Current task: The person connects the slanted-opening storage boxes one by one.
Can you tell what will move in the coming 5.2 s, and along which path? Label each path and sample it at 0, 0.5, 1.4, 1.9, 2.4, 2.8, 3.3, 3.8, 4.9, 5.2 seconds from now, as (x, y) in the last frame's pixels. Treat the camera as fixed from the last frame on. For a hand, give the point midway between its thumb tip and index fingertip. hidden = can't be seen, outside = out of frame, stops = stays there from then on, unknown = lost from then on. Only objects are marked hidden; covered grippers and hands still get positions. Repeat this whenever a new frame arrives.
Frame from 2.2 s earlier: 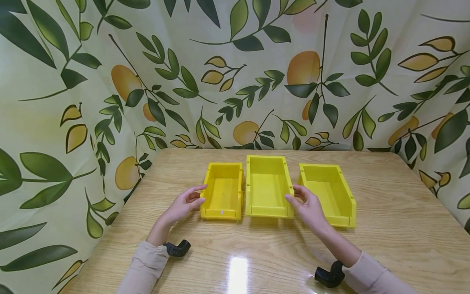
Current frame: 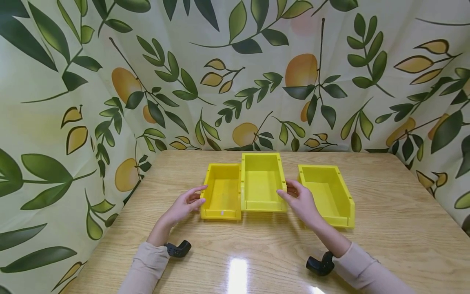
right hand: (284, 186) (285, 186) (279, 166) (260, 164) (244, 165) (235, 166) (230, 165) (233, 163) (231, 166) (231, 167)

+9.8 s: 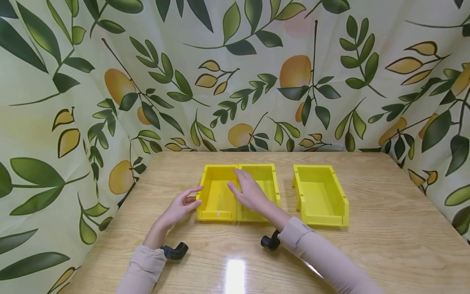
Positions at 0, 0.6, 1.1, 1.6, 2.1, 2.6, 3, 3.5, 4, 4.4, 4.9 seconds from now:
right hand: (233, 177) (238, 190) (251, 200) (263, 204) (277, 205) (296, 207) (306, 210) (327, 203) (346, 201) (353, 199) (351, 200)

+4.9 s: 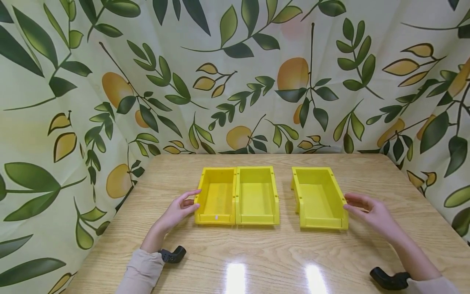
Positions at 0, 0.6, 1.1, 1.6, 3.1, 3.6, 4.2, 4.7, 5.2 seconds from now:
light yellow storage box: (319, 198) (319, 198) (318, 197) (318, 194) (309, 188) (308, 187) (305, 184) stops
right hand: (350, 202) (346, 205) (345, 203) (346, 201) (337, 192) (336, 191) (334, 188) stops

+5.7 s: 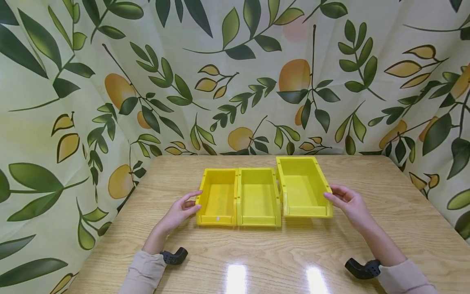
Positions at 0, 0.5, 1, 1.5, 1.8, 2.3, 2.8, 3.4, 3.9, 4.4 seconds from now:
right hand: (331, 191) (330, 191) (333, 186) (337, 179) (335, 175) (325, 171) (311, 171) (297, 172) (288, 172) (279, 169)

